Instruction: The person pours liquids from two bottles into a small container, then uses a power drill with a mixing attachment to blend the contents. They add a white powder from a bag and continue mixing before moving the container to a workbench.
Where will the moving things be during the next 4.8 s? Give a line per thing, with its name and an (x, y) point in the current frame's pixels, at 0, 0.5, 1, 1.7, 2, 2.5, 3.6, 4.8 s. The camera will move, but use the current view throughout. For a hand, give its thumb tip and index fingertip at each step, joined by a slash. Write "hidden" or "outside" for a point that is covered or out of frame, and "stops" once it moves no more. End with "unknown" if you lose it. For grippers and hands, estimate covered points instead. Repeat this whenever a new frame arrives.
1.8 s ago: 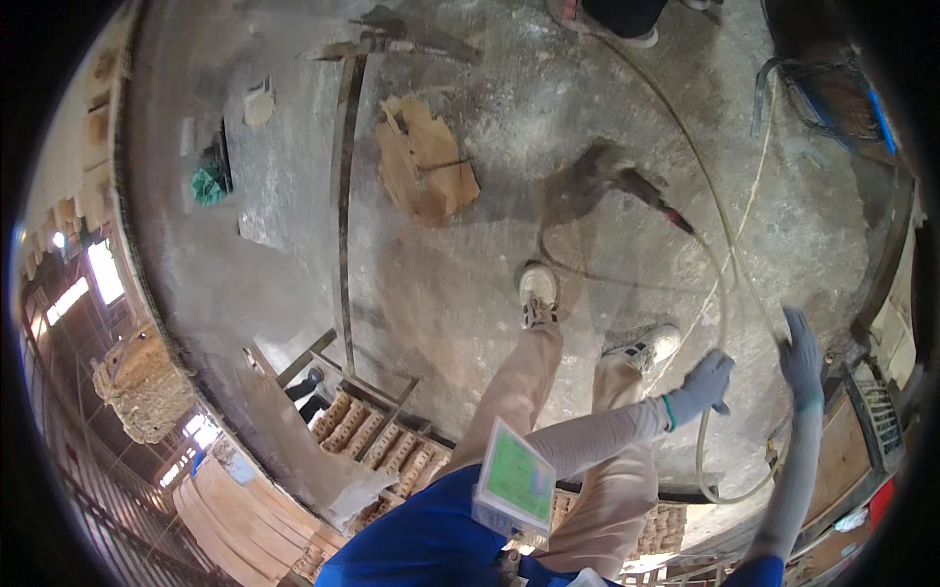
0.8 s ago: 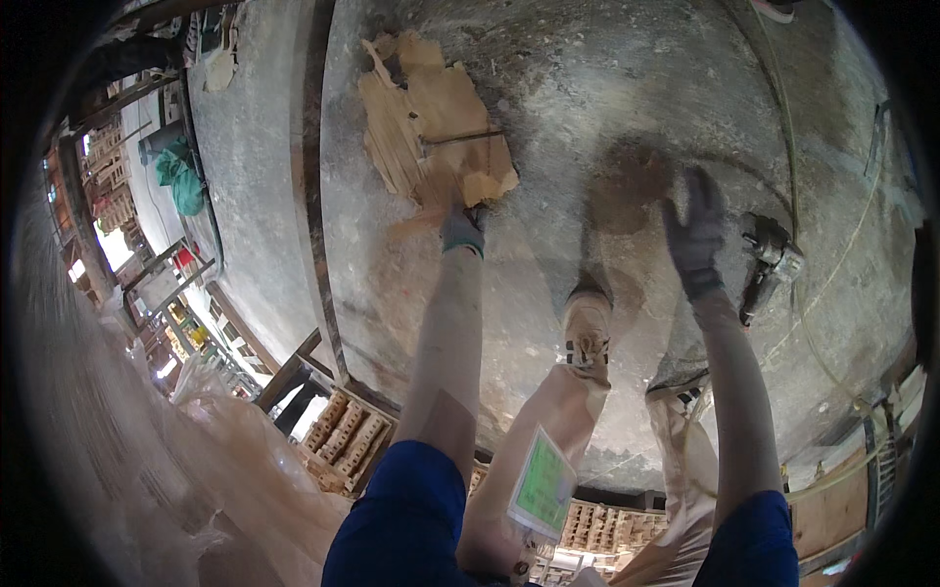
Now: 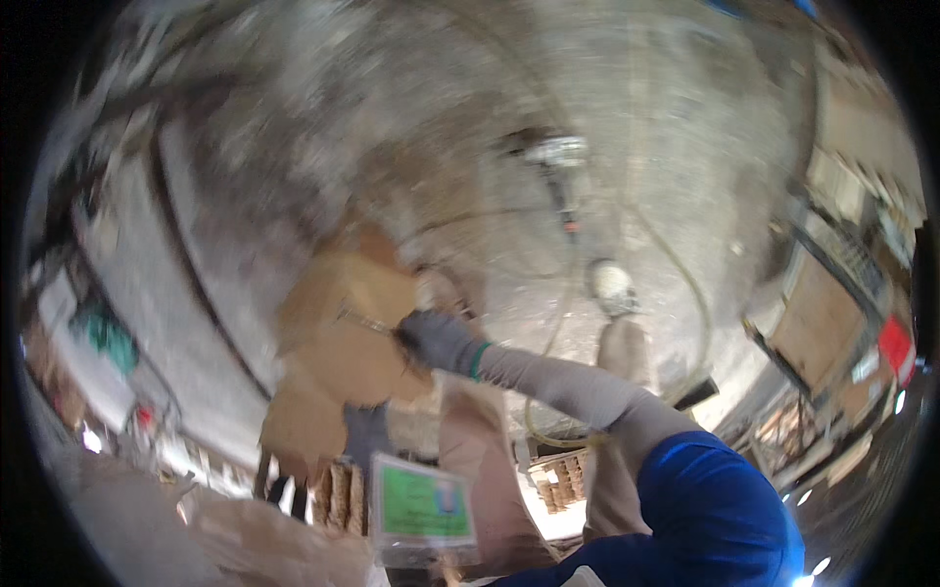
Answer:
torn brown cardboard sheet: (345, 345) (652, 117) (779, 288) (773, 83) stops
T-shaped metal mixing rod: (373, 324) (691, 184) (756, 326) (794, 116) stops
left hand: (345, 408)/(348, 390) (668, 331)/(648, 300) (798, 317)/(791, 311) (766, 258)/(766, 254) (728, 244)/(725, 207) (595, 269)/(547, 240) (769, 256)/(772, 237) (728, 71)/(712, 46)
right hand: (405, 344)/(406, 334) (793, 312)/(788, 289) (755, 334)/(751, 333) (749, 290)/(746, 290) (718, 289)/(714, 287) (686, 291)/(684, 281) (728, 295)/(726, 293) (742, 260)/(737, 253)

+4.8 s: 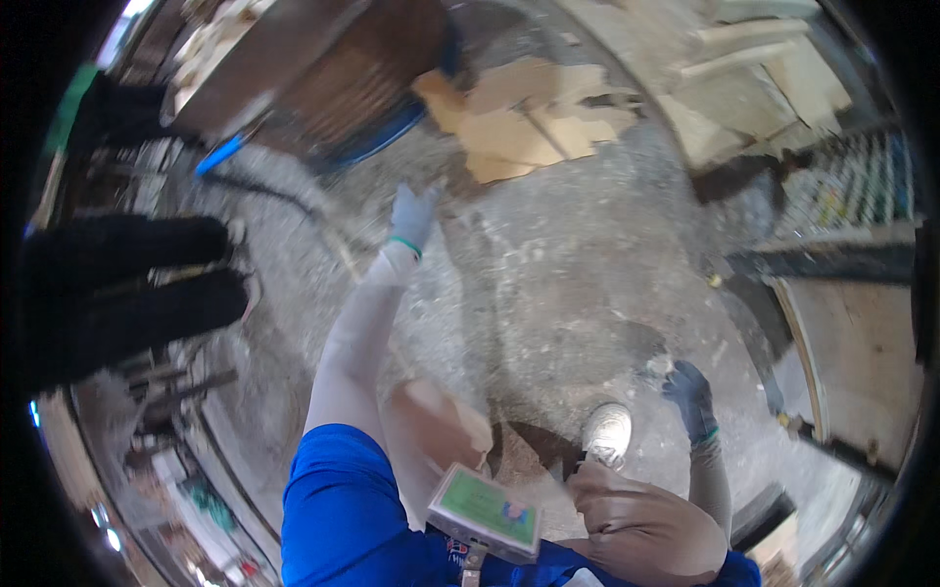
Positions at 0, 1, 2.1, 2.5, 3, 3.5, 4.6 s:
metal pneumatic drill with red label: hidden (433, 336) (739, 341) (745, 323) stops
long translucent air hose: hidden (295, 496) (503, 375) (361, 328) stops
left hand: (437, 191)/(414, 185) (459, 380)/(452, 347) (439, 338)/(439, 326) (544, 269)/(539, 258) (468, 314)/(473, 296) (222, 402)/(225, 396) outside
right hand: (676, 374)/(675, 363) (629, 379)/(630, 365) (727, 369)/(720, 366) (837, 428)/(847, 416) unknown

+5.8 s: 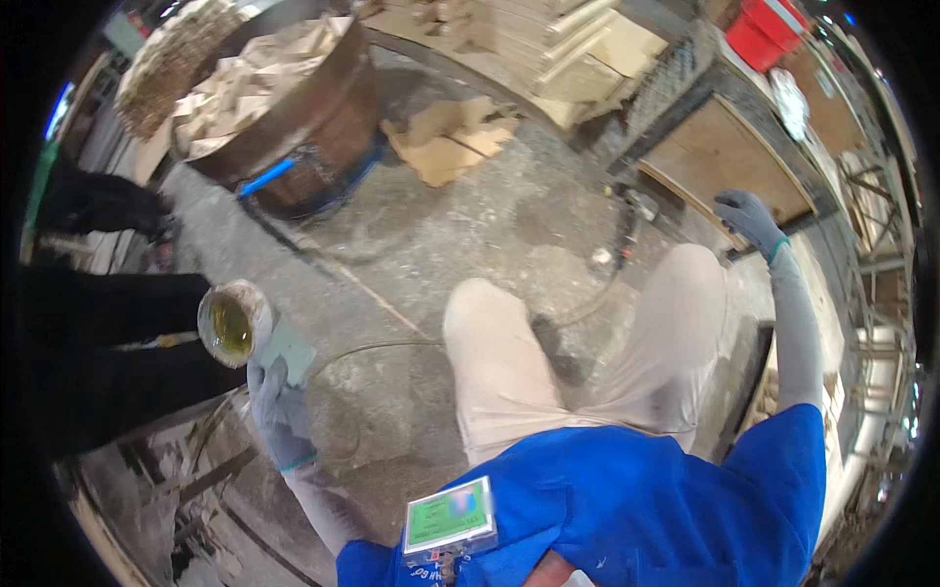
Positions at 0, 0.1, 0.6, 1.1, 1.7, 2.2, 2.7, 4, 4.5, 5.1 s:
metal pneumatic drill with red label: (636, 205) (636, 205) (636, 205) (636, 205) (635, 198) (647, 216) (618, 207) (595, 225) (577, 208) (574, 218)
T-shaped metal mixing rod: (464, 145) (464, 145) (464, 145) (464, 145) (467, 137) (493, 135) (521, 198) (549, 202) (537, 196) (536, 199)
small round mixing cup: (235, 324) (296, 269) (467, 201) (529, 217) (533, 225) stops
flat gray-green scraper: (289, 352) (337, 306) (489, 231) (526, 243) hidden hidden hidden hidden (524, 221) (524, 221)
left hand: (279, 371)/(273, 339) (325, 321)/(320, 293) (471, 235)/(470, 234) (523, 243)/(524, 245) (463, 146)/(454, 156) (480, 159)/(485, 162) (507, 214)/(501, 216) (552, 223)/(556, 224) (541, 215)/(547, 215) (542, 219)/(550, 216)
right hand: (718, 215)/(717, 208) (719, 222)/(719, 218) (661, 241)/(676, 252) (633, 233)/(639, 238) (636, 214)/(631, 217) (638, 251)/(639, 241) (616, 252)/(615, 244) (611, 263)/(605, 237) (594, 240)/(594, 227) (596, 248)/(595, 231)

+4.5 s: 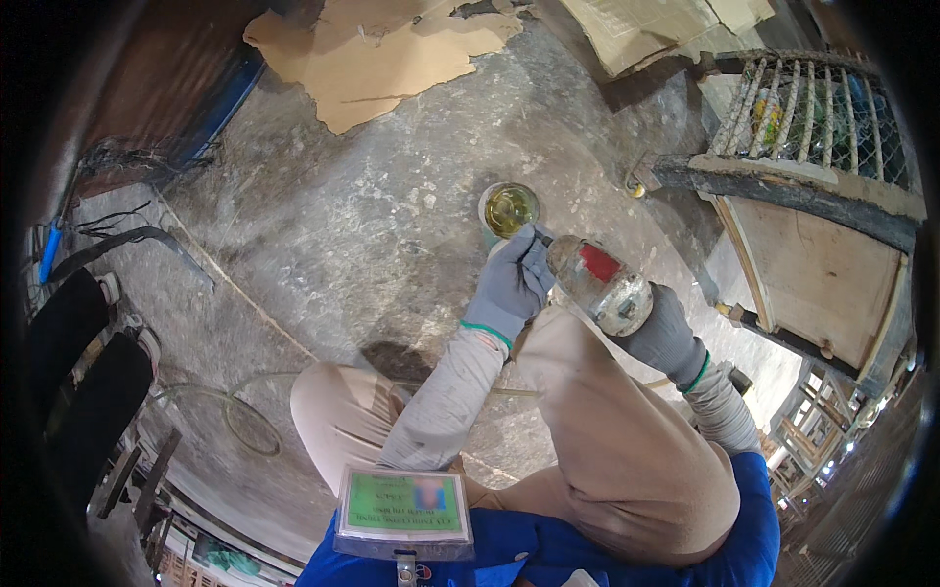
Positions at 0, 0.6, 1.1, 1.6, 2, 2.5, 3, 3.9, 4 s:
metal pneumatic drill with red label: (599, 285) (585, 301) (584, 303) (594, 303) (580, 313) (595, 304) (591, 311) stops
T-shaped metal mixing rod: (529, 225) (525, 230) (520, 231) (532, 229) (523, 240) (536, 234) (525, 241) stops
left hand: (526, 224)/(537, 229) (525, 235)/(542, 233) (527, 237)/(533, 232) (542, 246)/(556, 240) (520, 239)/(552, 242) (542, 251)/(586, 254) (554, 265)/(584, 260) (539, 260)/(579, 258) (539, 259)/(579, 257)
right hand: (601, 322)/(611, 294) (600, 332)/(610, 301) (600, 335)/(611, 302) (605, 334)/(618, 302) (599, 351)/(610, 307) (606, 331)/(616, 291) (601, 350)/(608, 288) (602, 339)/(607, 285) (603, 337)/(608, 285)

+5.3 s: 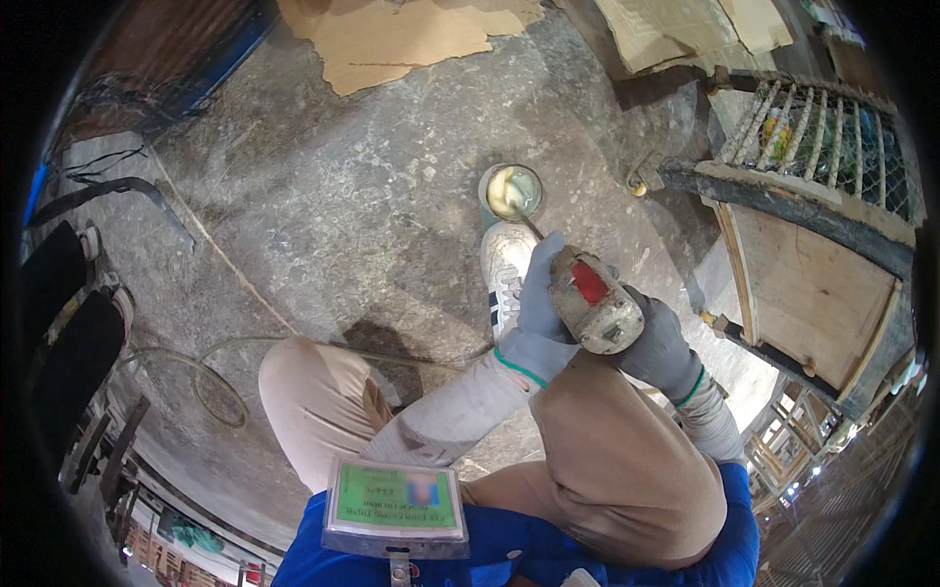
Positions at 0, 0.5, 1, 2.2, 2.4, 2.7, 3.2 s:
metal pneumatic drill with red label: (595, 299) (587, 288) (590, 286) (597, 291) (597, 282) (610, 288) (598, 282)
left hand: (548, 238)/(584, 249) (538, 228)/(573, 236) (546, 232)/(580, 237) (548, 237)/(576, 236) (549, 233)/(574, 227) (556, 239)/(583, 231) (549, 237)/(572, 224)
right hand: (590, 341)/(610, 298) (590, 330)/(604, 284) (595, 327)/(609, 286) (596, 329)/(606, 273) (597, 319)/(608, 261) (602, 328)/(614, 280) (593, 325)/(601, 271)

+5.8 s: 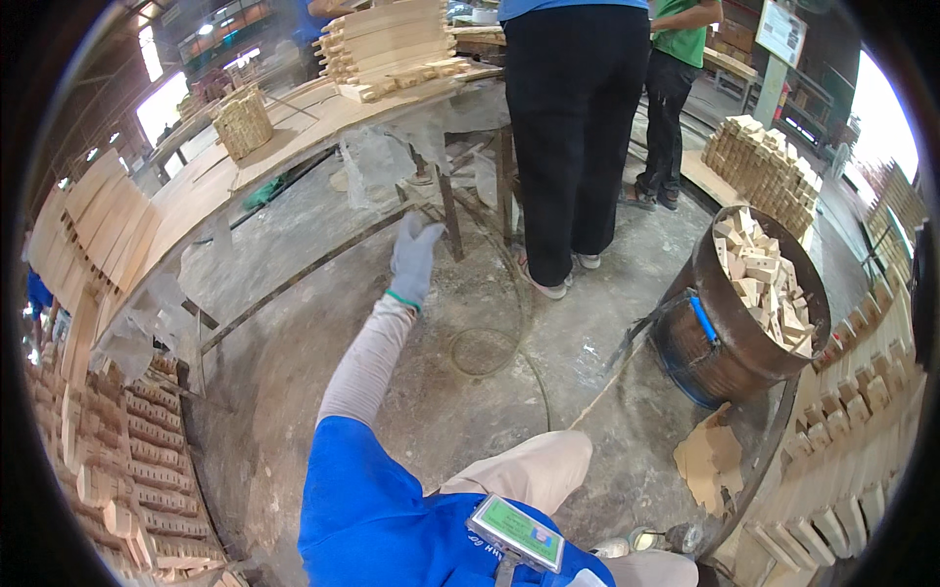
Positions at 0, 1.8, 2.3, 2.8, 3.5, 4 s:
plastic bag of white powder: hidden hidden hidden (655, 175) (655, 175) (636, 376)
left hand: (440, 229)/(416, 216) (354, 143)/(348, 125) (352, 145)/(345, 122) (367, 135)/(363, 117) (713, 190)/(681, 141) (670, 341)/(647, 352)

